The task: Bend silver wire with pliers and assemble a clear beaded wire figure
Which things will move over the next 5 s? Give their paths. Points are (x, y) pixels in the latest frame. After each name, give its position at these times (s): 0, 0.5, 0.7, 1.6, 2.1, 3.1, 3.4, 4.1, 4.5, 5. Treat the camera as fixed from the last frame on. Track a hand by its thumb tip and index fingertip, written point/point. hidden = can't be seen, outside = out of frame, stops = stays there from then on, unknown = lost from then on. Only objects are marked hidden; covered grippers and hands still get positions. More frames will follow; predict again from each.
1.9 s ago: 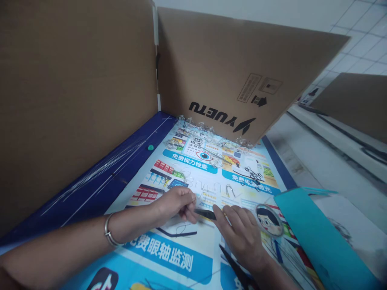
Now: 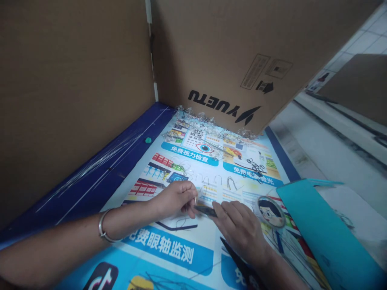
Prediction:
short silver wire piece: (196, 201) (195, 203) (195, 205) (197, 205) (199, 194) (196, 201) (196, 201) (197, 203) (197, 205) (198, 210)
left hand: (202, 190)/(195, 201) (199, 194)/(195, 204) (199, 198)/(196, 207) (199, 200)/(198, 209) (198, 191)/(195, 201) (200, 195)/(197, 205) (201, 196)/(198, 205) (201, 197)/(197, 206) (201, 199)/(197, 208) (199, 206)/(198, 216)
right hand: (214, 216)/(213, 205) (211, 218)/(212, 211) (211, 220)/(216, 220) (214, 220)/(215, 218) (217, 210)/(216, 202) (219, 218)/(209, 207) (220, 220)/(208, 208) (217, 219)/(210, 208) (210, 222)/(209, 212) (209, 222)/(209, 218)

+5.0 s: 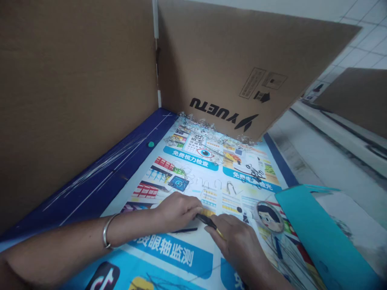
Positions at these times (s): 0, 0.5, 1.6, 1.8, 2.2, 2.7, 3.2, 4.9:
yellow-handled needle-nose pliers: (212, 224) (218, 210) (214, 212) (214, 213) (218, 211) (220, 205) (215, 198) (219, 205)
short silver wire piece: (198, 213) (198, 195) (197, 197) (197, 198) (199, 199) hidden hidden hidden
left hand: (200, 208)/(199, 218) (196, 192)/(198, 198) (201, 195)/(195, 199) (201, 196)/(194, 199) (199, 198)/(196, 201) (185, 214)/(180, 216) (181, 217)/(181, 222) (186, 206)/(190, 208)
right hand: (209, 225)/(209, 222) (215, 212)/(214, 211) (211, 215)/(210, 216) (211, 215)/(210, 218) (216, 213)/(218, 220) (218, 206)/(222, 211) (212, 198)/(218, 204) (221, 207)/(225, 211)

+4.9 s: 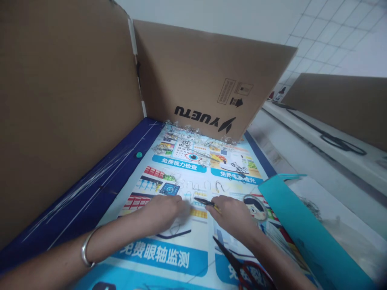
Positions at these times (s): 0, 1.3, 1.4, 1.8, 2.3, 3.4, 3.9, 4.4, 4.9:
yellow-handled needle-nose pliers: (210, 204) (200, 225) (200, 225) (201, 224) (203, 221) (207, 214) stops
short silver wire piece: hidden hidden hidden hidden (184, 217) (189, 199) (191, 203) (191, 203) (190, 199)
left hand: (178, 209)/(183, 211) (171, 219)/(173, 221) (170, 221)/(173, 225) (171, 222)/(175, 225) (176, 218)/(176, 219) (186, 201)/(185, 204) (193, 199)/(190, 206) (192, 200)/(189, 207) (190, 196)/(185, 202)
right hand: (211, 205)/(216, 208) (199, 229)/(202, 225) (199, 229)/(203, 225) (199, 230)/(202, 224) (202, 225)/(203, 221) (206, 217)/(208, 224) (206, 219)/(213, 230) (204, 218)/(214, 230) (205, 217)/(204, 216)

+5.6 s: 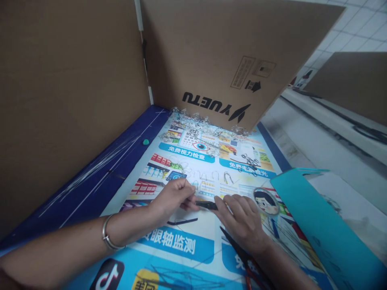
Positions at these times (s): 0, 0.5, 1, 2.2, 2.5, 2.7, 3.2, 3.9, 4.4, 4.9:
short silver wire piece: (196, 196) (196, 196) (197, 195) (195, 188) (195, 196) (195, 196) (196, 198) (196, 197) (197, 199) (195, 192)
left hand: (198, 187)/(193, 194) (198, 187)/(193, 194) (199, 186)/(194, 193) (196, 183)/(191, 189) (198, 186)/(193, 193) (198, 188)/(193, 193) (199, 189)/(194, 196) (200, 189)/(196, 197) (197, 194)/(197, 202) (191, 190)/(189, 198)
right hand: (217, 208)/(215, 201) (218, 208)/(214, 201) (216, 208)/(215, 201) (216, 206)/(217, 199) (216, 209)/(210, 201) (217, 209)/(210, 201) (216, 209)/(208, 201) (208, 211)/(210, 203) (207, 213)/(209, 209) (216, 206)/(215, 201)

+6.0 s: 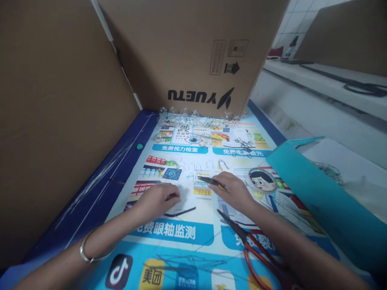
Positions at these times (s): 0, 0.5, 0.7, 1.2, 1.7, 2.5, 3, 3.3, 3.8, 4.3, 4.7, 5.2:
yellow-handled needle-nose pliers: (214, 182) (212, 189) (213, 188) (209, 193) (211, 203) (209, 201) (214, 191) (211, 194) (210, 196) (210, 198) (210, 200) (207, 198)
short silver wire piece: hidden hidden hidden hidden (194, 200) (199, 200) (191, 184) (190, 184) (186, 189) (190, 190) (192, 195) (188, 190)
left hand: (178, 199)/(178, 203) (178, 212)/(174, 214) (174, 211)/(176, 215) (169, 212)/(178, 212) (189, 211)/(197, 211) (199, 198)/(197, 203) (186, 180)/(184, 186) (185, 179)/(184, 186) (188, 182)/(185, 188) (190, 184)/(187, 191) (188, 190)/(190, 196) (189, 181)/(186, 188)
right hand: (211, 186)/(211, 183) (211, 192)/(210, 185) (211, 192)/(210, 186) (208, 196)/(206, 191) (202, 208)/(205, 210) (201, 207)/(204, 210) (213, 192)/(210, 189) (215, 193)/(209, 189) (214, 195)/(209, 191) (213, 196)/(210, 193) (209, 203)/(213, 203) (213, 197)/(207, 192)

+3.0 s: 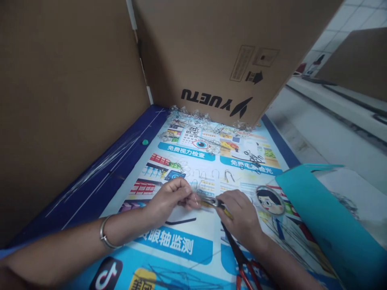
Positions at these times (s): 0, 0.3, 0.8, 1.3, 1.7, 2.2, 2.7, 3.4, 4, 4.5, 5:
yellow-handled needle-nose pliers: (220, 204) (216, 208) (214, 210) (214, 211) (213, 213) (211, 211) (206, 214) (205, 215) (206, 216) (206, 217) (206, 222)
short silver wire piece: (197, 193) (195, 192) (191, 197) (194, 199) (195, 204) (192, 198) (194, 199) (194, 200) (194, 201) (194, 202) (196, 210)
left hand: (193, 188)/(189, 194) (192, 186)/(189, 194) (194, 191)/(190, 196) (196, 193)/(192, 200) (193, 199)/(194, 207) (195, 189)/(190, 196) (196, 193)/(192, 201) (196, 193)/(192, 201) (197, 194)/(191, 201) (194, 198)/(192, 206) (194, 208)/(194, 212)
right hand: (218, 205)/(216, 201) (220, 207)/(215, 202) (219, 209)/(214, 203) (218, 210)/(214, 205) (213, 216)/(216, 216) (218, 211)/(213, 204) (216, 216)/(207, 208) (214, 216)/(206, 209) (214, 215)/(207, 209) (206, 221)/(207, 213) (202, 224)/(208, 223)

